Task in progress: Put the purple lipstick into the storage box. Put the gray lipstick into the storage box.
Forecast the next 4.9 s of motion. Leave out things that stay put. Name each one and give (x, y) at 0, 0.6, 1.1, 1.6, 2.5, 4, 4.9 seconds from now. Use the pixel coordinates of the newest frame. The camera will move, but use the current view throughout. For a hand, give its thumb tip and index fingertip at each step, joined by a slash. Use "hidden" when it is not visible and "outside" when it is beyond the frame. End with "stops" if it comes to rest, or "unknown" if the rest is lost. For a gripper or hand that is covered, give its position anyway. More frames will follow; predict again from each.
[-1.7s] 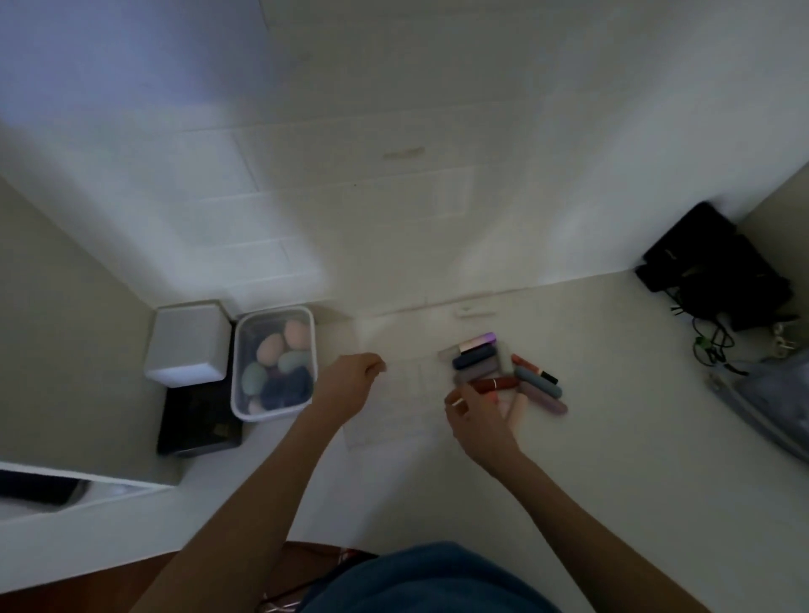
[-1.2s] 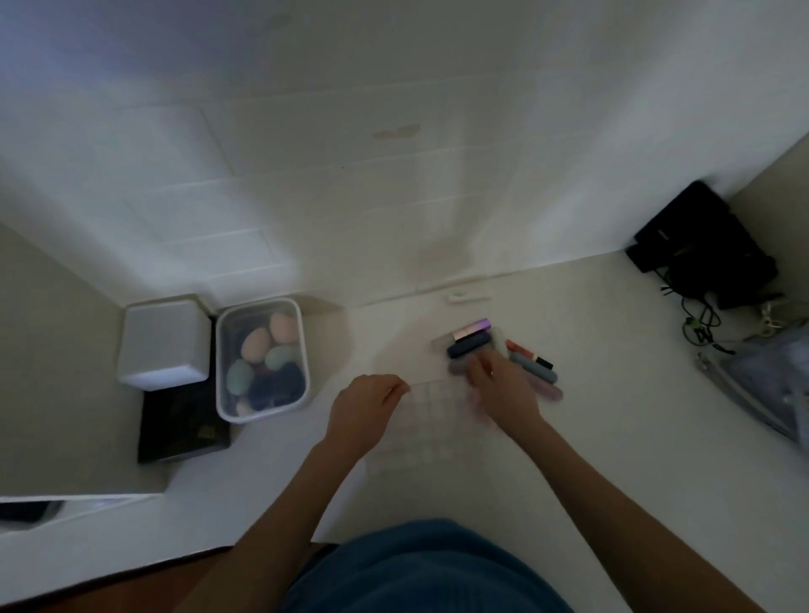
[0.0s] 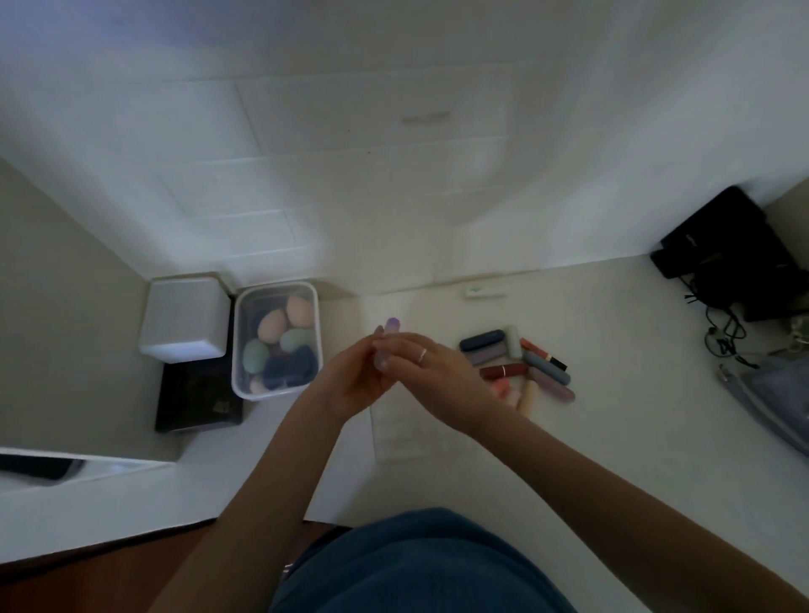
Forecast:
purple-capped lipstick: (387, 341) (390, 363) (389, 372) (388, 353) (379, 378) stops
gray lipstick: (485, 354) (485, 354) (485, 354) (485, 354) (485, 354) (442, 346) (399, 384)
left hand: (381, 328)/(404, 328) (386, 359)/(407, 361) (375, 376)/(407, 395) (350, 387)/(365, 400) (387, 389)/(382, 378) (399, 391)/(388, 379) (384, 392)/(377, 381)
right hand: (395, 361)/(377, 345) (406, 343)/(399, 329) (403, 339)/(421, 340) (378, 344)/(396, 344) (380, 389)/(381, 376) (442, 352)/(441, 316) (397, 384)/(390, 376)

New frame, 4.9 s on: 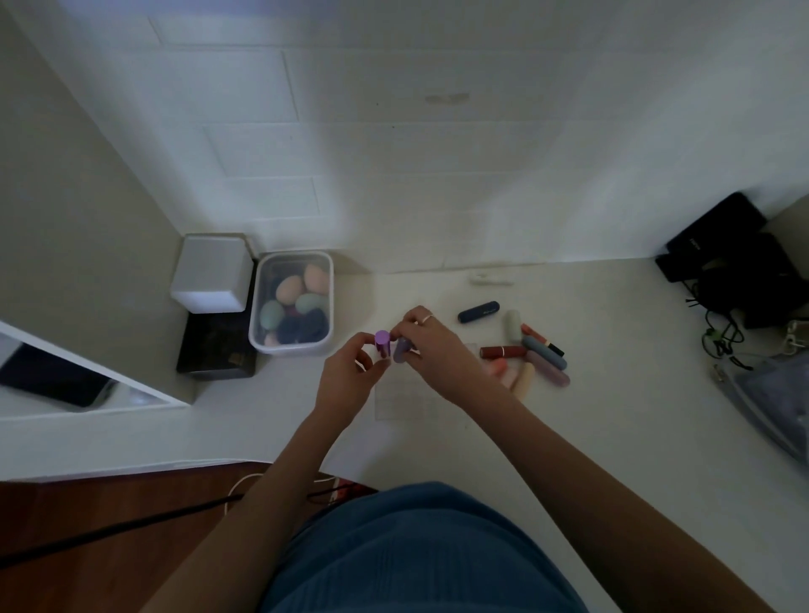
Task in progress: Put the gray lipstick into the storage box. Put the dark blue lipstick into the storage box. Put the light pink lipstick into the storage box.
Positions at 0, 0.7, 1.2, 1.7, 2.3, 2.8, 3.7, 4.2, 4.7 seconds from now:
dark blue lipstick: (478, 312) (481, 331) (444, 303) (422, 328) (417, 337) (421, 353) stops
dusty light pink lipstick: (549, 369) (549, 369) (549, 369) (549, 369) (549, 369) (531, 361) (497, 346) (464, 340) (465, 330)
left hand: (388, 356)/(382, 345) (379, 359)/(377, 345) (390, 314)/(388, 306) (413, 312)/(416, 296) (384, 333)/(397, 328) (397, 330)/(413, 325) (474, 347)/(482, 323) (449, 359)/(442, 348) (424, 347)/(420, 336)
right hand: (401, 347)/(394, 340) (493, 338)/(477, 326) (454, 298)/(458, 288) (432, 323)/(433, 316) (402, 343)/(422, 337) (494, 334)/(499, 333) (503, 359)/(505, 345) (480, 339)/(481, 323) (481, 319)/(481, 310)

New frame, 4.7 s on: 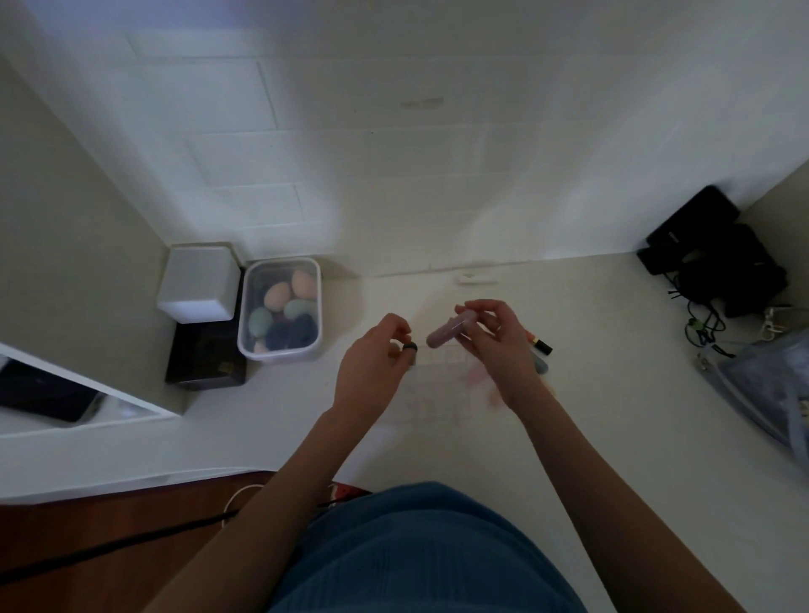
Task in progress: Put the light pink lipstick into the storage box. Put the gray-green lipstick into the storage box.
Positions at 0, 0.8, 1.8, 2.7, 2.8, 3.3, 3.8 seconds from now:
dusty light pink lipstick: (451, 329) hidden hidden (424, 354) stops
gray-green lipstick: (540, 363) (540, 363) (514, 343) (577, 405) (580, 408) (526, 396) (520, 399)
small pale pink tube: hidden hidden hidden hidden hidden (588, 391) (556, 412)
left hand: (411, 347)/(407, 336) (432, 343)/(433, 329) (498, 360)/(500, 312) (566, 444)/(564, 381) (569, 445)/(561, 384) (527, 429)/(502, 371) (519, 434)/(501, 373)
right hand: (466, 317)/(466, 308) (458, 346)/(450, 326) (508, 360)/(503, 350) (591, 475)/(621, 460) (596, 477)/(617, 461) (567, 386)/(584, 379) (542, 405)/(550, 396)

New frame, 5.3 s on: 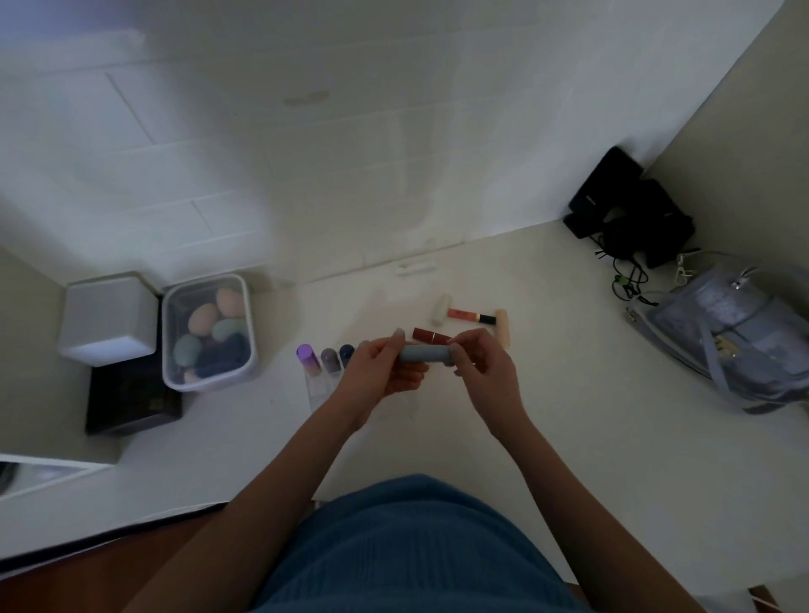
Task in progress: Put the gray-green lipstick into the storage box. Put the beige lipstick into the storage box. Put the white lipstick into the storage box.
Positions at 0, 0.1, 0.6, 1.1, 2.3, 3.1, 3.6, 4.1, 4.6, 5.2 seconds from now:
gray-green lipstick: (426, 354) (422, 352) (407, 360) (382, 332) hidden (383, 349) stops
beige lipstick: (502, 327) (502, 327) (502, 327) (502, 327) (505, 316) (464, 348) (421, 344) (400, 343) stops
small pale pink tube: hidden hidden (490, 378) (490, 378) (490, 378) (490, 378) (490, 378) (490, 378) (480, 365) (467, 350)
left hand: (400, 333)/(417, 345) (394, 328)/(410, 344) (385, 338)/(391, 337) (334, 325)/(338, 307) (398, 346)/(411, 328) (482, 375)/(470, 321) (369, 343)/(368, 357) (306, 341)/(298, 373) (284, 365)/(296, 351) (303, 367)/(310, 360)
right hand: (452, 345)/(452, 346) (447, 343)/(441, 345) (401, 368)/(405, 350) (371, 344)/(387, 334) (504, 321)/(510, 313) (473, 364)/(461, 320) (439, 334)/(441, 334) (394, 341)/(391, 333) (474, 354)/(486, 330) (460, 351)/(461, 339)

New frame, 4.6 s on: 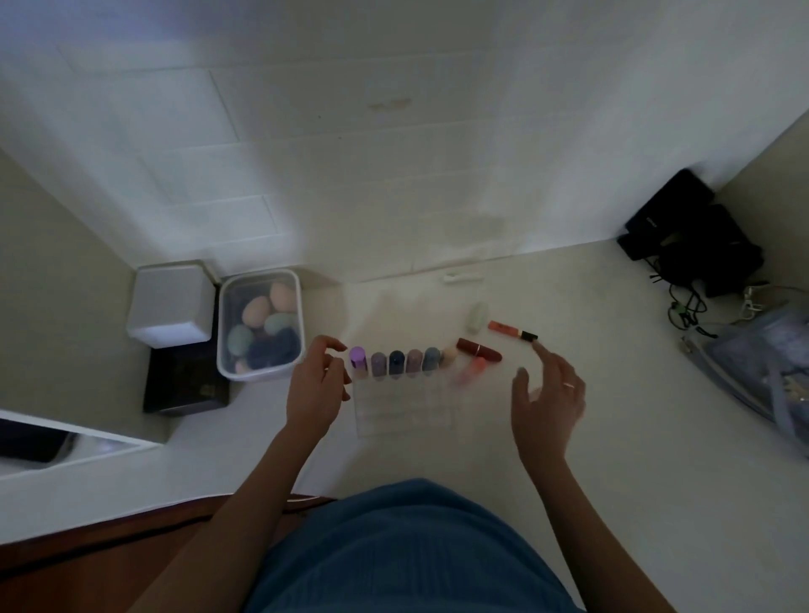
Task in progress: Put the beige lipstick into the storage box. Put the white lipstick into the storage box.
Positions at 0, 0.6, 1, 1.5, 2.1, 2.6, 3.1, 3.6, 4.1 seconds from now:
white lipstick: (463, 278) (463, 278) (463, 278) (463, 278) (463, 278) (454, 290) (392, 293) (374, 320) (361, 353)
small pale pink tube: (525, 383) (513, 366) (498, 370) (489, 374) stops
left hand: (332, 364)/(345, 352) (349, 368)/(356, 361) (354, 374)/(353, 364) (352, 373)/(350, 370) (329, 376)/(332, 368) (332, 366)/(337, 357) (366, 288)/(366, 281) (362, 331)/(361, 317) (354, 377)/(351, 356)
right hand: (522, 371)/(536, 348) (505, 366)/(506, 353) (492, 368)/(497, 354) (525, 378)/(519, 328) (478, 289)/(464, 264) (470, 288)/(463, 281) (396, 299)/(384, 285) (375, 324)/(377, 303) (377, 345)/(382, 332)

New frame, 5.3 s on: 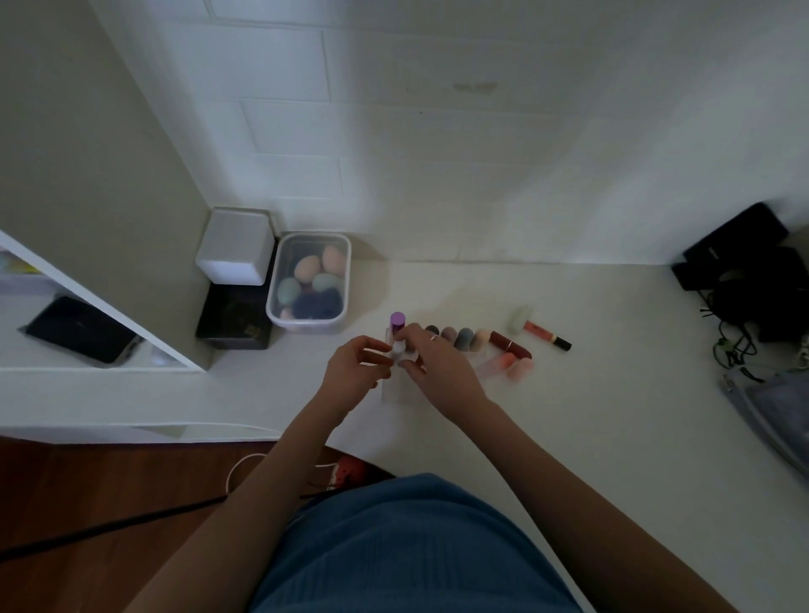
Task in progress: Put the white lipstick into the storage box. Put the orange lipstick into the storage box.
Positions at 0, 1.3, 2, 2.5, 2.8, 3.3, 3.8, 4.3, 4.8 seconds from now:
coral pink frosted lip gloss: (498, 364) (497, 365) (492, 363) (494, 358) (519, 342) (525, 340) (528, 352) (520, 353) (518, 357)
left hand: (387, 367)/(389, 353) (391, 367)/(382, 353) (384, 386)/(381, 376) (391, 389)/(392, 378) stops
right hand: (404, 355)/(398, 341) (509, 362)/(510, 360) (515, 359)/(506, 351) (514, 363)/(508, 353) (538, 345)/(526, 353) (546, 340)/(530, 346) (539, 351)/(541, 350) (519, 345)/(525, 344) (543, 337)/(547, 336)

